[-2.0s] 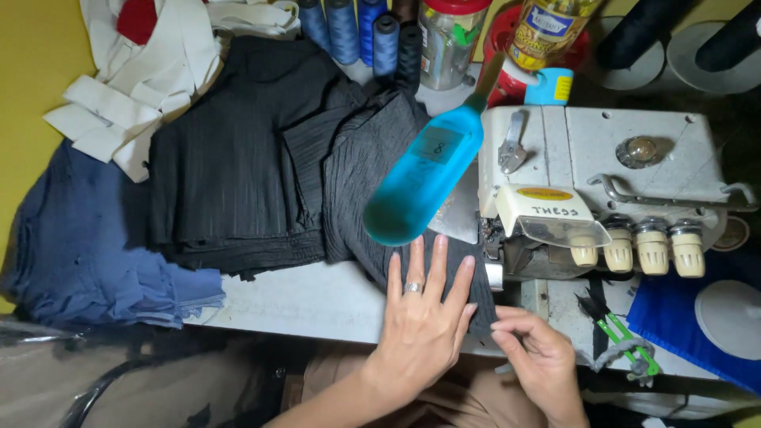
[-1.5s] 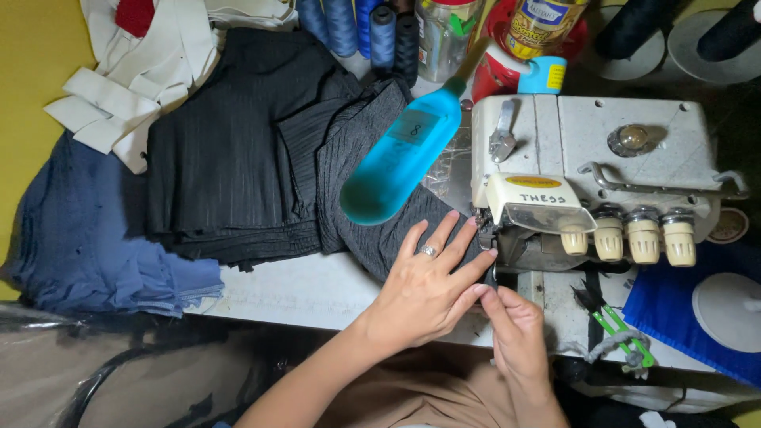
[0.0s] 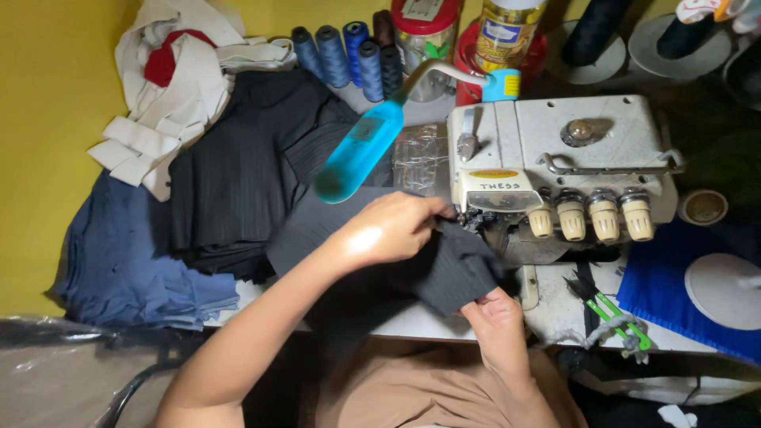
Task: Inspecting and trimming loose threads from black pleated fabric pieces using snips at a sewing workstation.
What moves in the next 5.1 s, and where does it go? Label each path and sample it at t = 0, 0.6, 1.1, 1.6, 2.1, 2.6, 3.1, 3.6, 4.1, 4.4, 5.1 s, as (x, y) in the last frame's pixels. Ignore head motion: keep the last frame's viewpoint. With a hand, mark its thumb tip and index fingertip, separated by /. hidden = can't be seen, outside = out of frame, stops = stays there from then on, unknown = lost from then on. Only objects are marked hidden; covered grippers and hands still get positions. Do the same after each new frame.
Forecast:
green-handled thread snips: (608, 310) (608, 310) (608, 310) (608, 310) (608, 310) (608, 310) (608, 310) (608, 310) (577, 305) (440, 235) (631, 310)
black pleated fabric piece: (392, 267) (409, 281) (416, 280) (415, 274) (406, 279) (381, 269) (388, 232) (373, 267) (377, 268) (371, 277) (277, 187)
left hand: (421, 226)/(449, 216) (457, 245)/(452, 245) (464, 232)/(449, 232) (453, 231)/(442, 224) (445, 221)/(431, 214) (467, 270)/(468, 234) (457, 262)/(446, 238) (442, 195)/(437, 164) (363, 200)/(362, 208) (366, 221)/(361, 232) (130, 149)/(119, 136)
right hand: (460, 303)/(463, 294) (476, 294)/(468, 287) (510, 279)/(473, 279) (460, 293)/(458, 292) (455, 303)/(452, 318) (475, 307)/(466, 327) (475, 283)/(467, 305) (558, 283)/(556, 282) (562, 311)/(581, 292) (447, 245)/(457, 228) (627, 316)/(640, 301)

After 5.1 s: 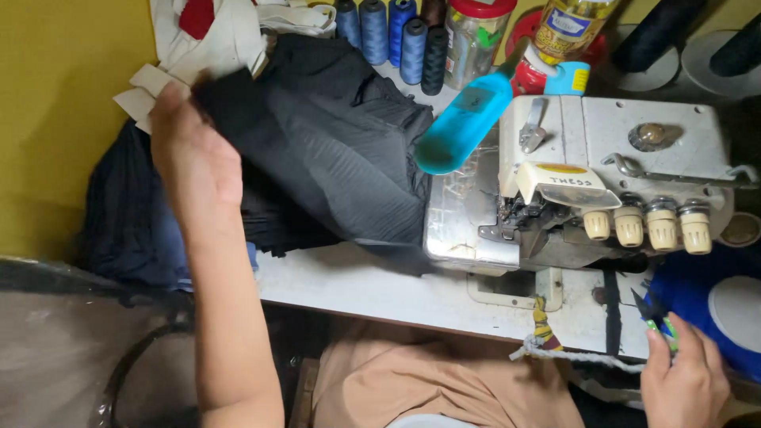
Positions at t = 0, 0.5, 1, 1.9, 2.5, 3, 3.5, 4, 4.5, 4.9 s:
green-handled thread snips: (660, 325) (636, 329) stops
black pleated fabric piece: (327, 160) (349, 211) (383, 256) (487, 311) (472, 311) (452, 278) (455, 267) (461, 222) (467, 268) (464, 240)
left hand: (186, 100)/(173, 84) (427, 323)/(418, 290) (491, 321)/(509, 303) (505, 272)/(505, 226) (495, 231)/(499, 186) (484, 147)/(482, 133) (488, 84)/(478, 85) (489, 258)/(478, 220) (488, 224)/(484, 179) (492, 162)/(471, 142)
right hand: (656, 330)/(671, 316) (566, 316)/(564, 301) (508, 415)/(472, 379) (512, 415)/(508, 398) (499, 395)/(485, 396) (490, 351)/(473, 339) (494, 306)/(481, 287) (478, 361)/(514, 329) (474, 346)/(480, 326) (488, 299)/(497, 279)

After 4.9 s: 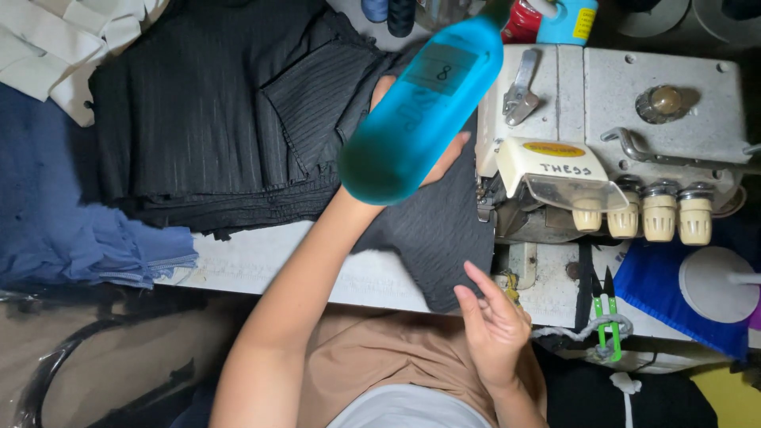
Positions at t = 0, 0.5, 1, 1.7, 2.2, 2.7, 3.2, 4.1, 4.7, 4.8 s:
black pleated fabric piece: (434, 226) (424, 217) (408, 197) (410, 221) (451, 233) (394, 202) (408, 248) (353, 242) (417, 253) (423, 246)
left hand: (469, 130)/(444, 104) (449, 65)/(438, 61) (383, 35)/(391, 35) (461, 270)/(484, 232) (467, 206)/(457, 200) (252, 69)/(217, 29) (375, 275)/(315, 290) (268, 167)/(290, 109) (415, 233)/(465, 196) (433, 234)/(434, 206)
right hand: (460, 291)/(471, 269) (457, 265)/(464, 237) (409, 261)/(433, 222) (473, 304)/(470, 294) (471, 273)/(463, 280) (460, 272)/(478, 295) (462, 275)/(490, 304) (461, 275)/(486, 303) (462, 275)/(487, 304) (463, 275)/(492, 305)

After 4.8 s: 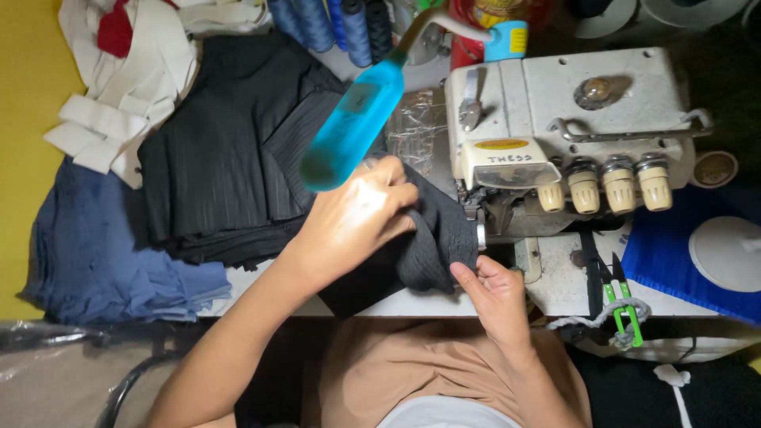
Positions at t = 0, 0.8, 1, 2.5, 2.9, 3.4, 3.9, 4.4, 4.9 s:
green-handled thread snips: (618, 297) (618, 297) (618, 297) (618, 297) (618, 297) (618, 297) (615, 290) (579, 288) (469, 228)
black pleated fabric piece: (410, 244) (420, 257) (419, 249) (417, 250) (379, 245) (388, 230) (356, 238) (388, 260) (387, 261)
left hand: (411, 228)/(407, 204) (437, 216)/(433, 214) (436, 223)/(433, 216) (438, 197)/(430, 201) (456, 249)/(457, 214) (454, 225)/(443, 186) (423, 172)/(420, 165) (381, 214)/(370, 190) (378, 218)/(367, 193)
right hand: (456, 268)/(486, 292) (462, 279)/(465, 267) (465, 276)/(466, 263) (462, 282)/(471, 302) (474, 288)/(462, 310) (474, 242)/(465, 268) (588, 285)/(601, 274) (579, 294)/(577, 273) (465, 242)/(474, 231)

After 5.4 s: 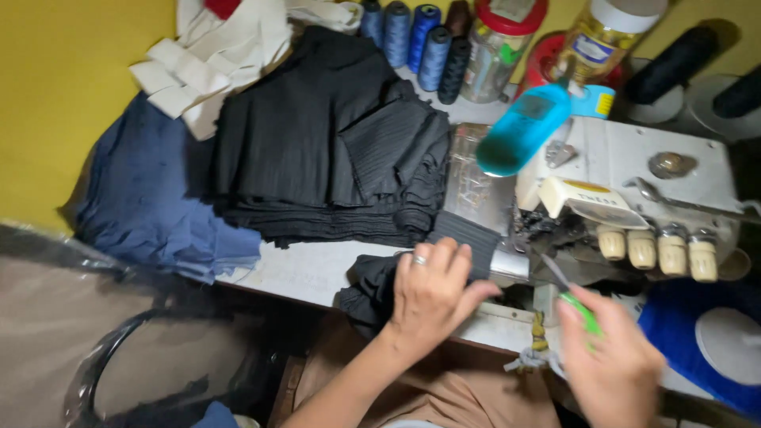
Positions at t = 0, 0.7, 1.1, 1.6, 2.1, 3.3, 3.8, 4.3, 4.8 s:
green-handled thread snips: (573, 302) (627, 335) stops
black pleated fabric piece: (410, 273) (458, 376) (412, 388) (407, 397) (411, 371) hidden hidden hidden (326, 158)
black pleated fabric piece: hidden hidden hidden hidden hidden outside outside outside (546, 398)
left hand: (493, 284)/(463, 245) (446, 351)/(467, 326) (394, 410)/(406, 413) outside/(390, 409) (151, 396)/(184, 365) unknown
right hand: (566, 302)/(581, 285) (486, 349)/(482, 325) (421, 412)/(403, 401) (426, 380)/(420, 366) (712, 419)/(657, 371) (536, 420)/(531, 416) outside outside (548, 385)/(544, 372)

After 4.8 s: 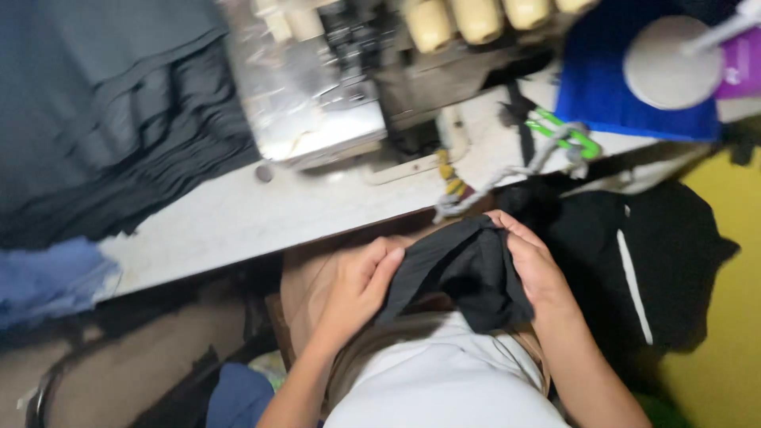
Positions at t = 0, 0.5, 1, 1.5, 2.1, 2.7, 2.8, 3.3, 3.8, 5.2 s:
black pleated fabric piece: (458, 267) (392, 301) (353, 305) (334, 323) (151, 328) (312, 204) (322, 207) (335, 188) (308, 174) (215, 159)
left hand: (406, 249)/(402, 268) (397, 288)/(404, 258) (335, 296)/(347, 279) (316, 306)/(320, 304) (71, 278)/(59, 268) (285, 132)/(294, 130) (319, 143)/(299, 119) (337, 149)/(314, 90) (309, 41)/outside (172, 206)/(128, 182)
right hand: (487, 228)/(484, 214) (434, 280)/(410, 245) (401, 293)/(391, 261) (367, 312)/(383, 322) (370, 328)/(369, 327) (415, 296)/(426, 302) (426, 296)/(444, 303) (430, 289)/(429, 294) (414, 265)/(407, 269) (384, 250)/(379, 229)

